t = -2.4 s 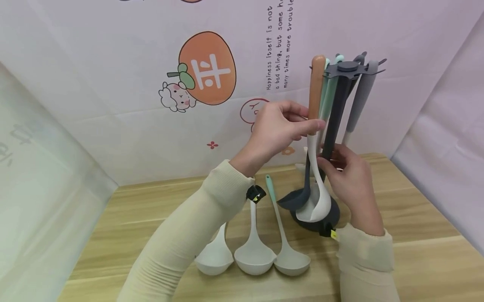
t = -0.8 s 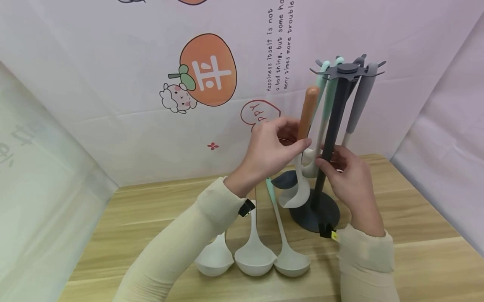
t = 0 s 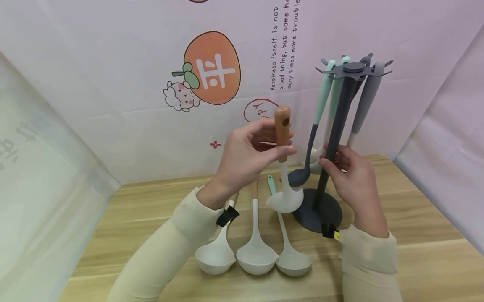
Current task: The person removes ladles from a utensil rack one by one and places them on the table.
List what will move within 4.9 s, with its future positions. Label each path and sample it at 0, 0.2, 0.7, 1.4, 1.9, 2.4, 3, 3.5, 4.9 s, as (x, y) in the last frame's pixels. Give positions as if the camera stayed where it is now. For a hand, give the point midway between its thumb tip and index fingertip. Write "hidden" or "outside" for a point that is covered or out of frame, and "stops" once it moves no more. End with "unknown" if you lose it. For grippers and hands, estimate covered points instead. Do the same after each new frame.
white ladle with wooden handle: (284, 164) (271, 164) (218, 161) (176, 188) (184, 208) (192, 212) (197, 218) (200, 220) (201, 221)
left hand: (295, 140) (281, 135) (224, 125) (189, 148) (200, 167) (211, 174) (217, 183) (222, 191) (224, 193)

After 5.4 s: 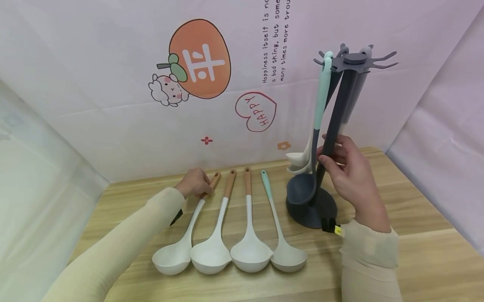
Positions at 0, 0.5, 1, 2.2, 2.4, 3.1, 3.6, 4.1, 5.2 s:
dark ladle with mint handle: (316, 132) (316, 132) (316, 132) (316, 132) (316, 132) (317, 139) (314, 141) (313, 140) (303, 133)
left hand: (216, 190) (216, 190) (216, 191) (287, 134) (307, 124) (325, 105) (323, 108) (324, 109) (310, 97)

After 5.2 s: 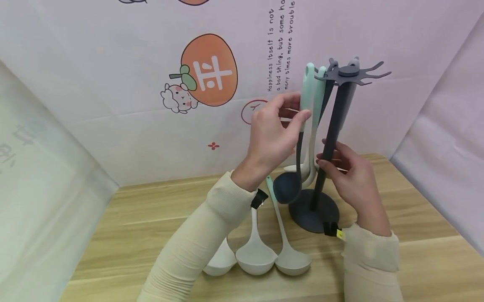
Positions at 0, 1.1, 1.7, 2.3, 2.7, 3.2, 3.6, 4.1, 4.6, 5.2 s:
dark ladle with mint handle: (301, 136) (250, 139) (187, 174) (164, 208) (163, 219) (171, 223) (173, 225) stops
left hand: (311, 105) (258, 114) (202, 145) (186, 176) (185, 184) (197, 193) (202, 198) stops

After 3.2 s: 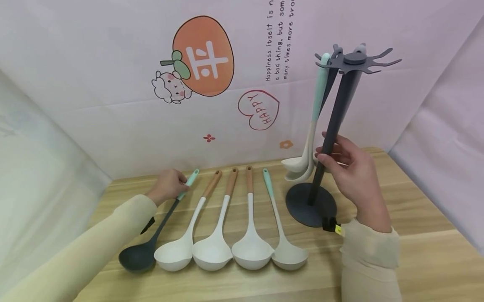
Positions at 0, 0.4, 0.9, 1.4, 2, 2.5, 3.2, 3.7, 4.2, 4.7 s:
dark gray utensil rack: (331, 133) (331, 133) (331, 133) (331, 133) (332, 133) (339, 133) (342, 130) (342, 133) (329, 135) (331, 134)
right hand: (325, 146) (325, 146) (325, 146) (324, 146) (328, 149) (333, 146) (337, 145) (338, 146) (323, 148) (326, 148)

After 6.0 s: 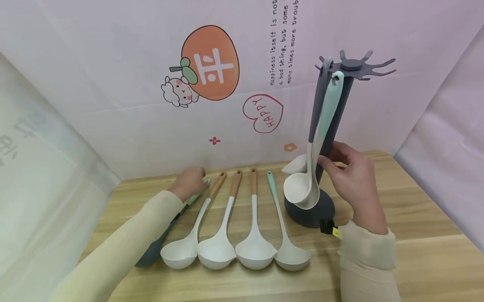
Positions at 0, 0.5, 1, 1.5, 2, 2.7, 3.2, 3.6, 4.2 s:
beige ladle with mint handle: (318, 143) (318, 143) (318, 143) (318, 143) (323, 141) (330, 143) (333, 145) stops
left hand: (211, 183) (285, 154) (324, 143) (330, 142) (332, 139) (336, 135) (334, 134) (324, 136) (332, 143)

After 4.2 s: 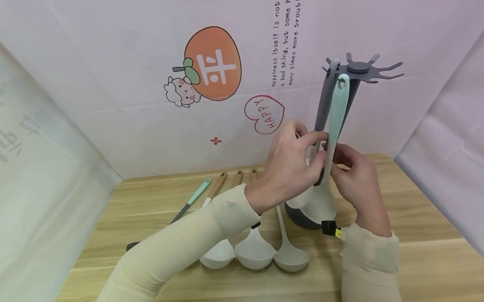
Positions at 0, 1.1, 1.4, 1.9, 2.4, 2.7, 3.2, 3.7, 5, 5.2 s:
beige ladle with mint handle: (331, 148) (332, 151) (333, 151) (333, 151) (327, 155) (320, 160) (306, 170) (270, 173) (150, 166) (133, 193)
left hand: (331, 145) (343, 117) (345, 106) (346, 97) (337, 105) (331, 115) (312, 131) (266, 131) (165, 157) (162, 159)

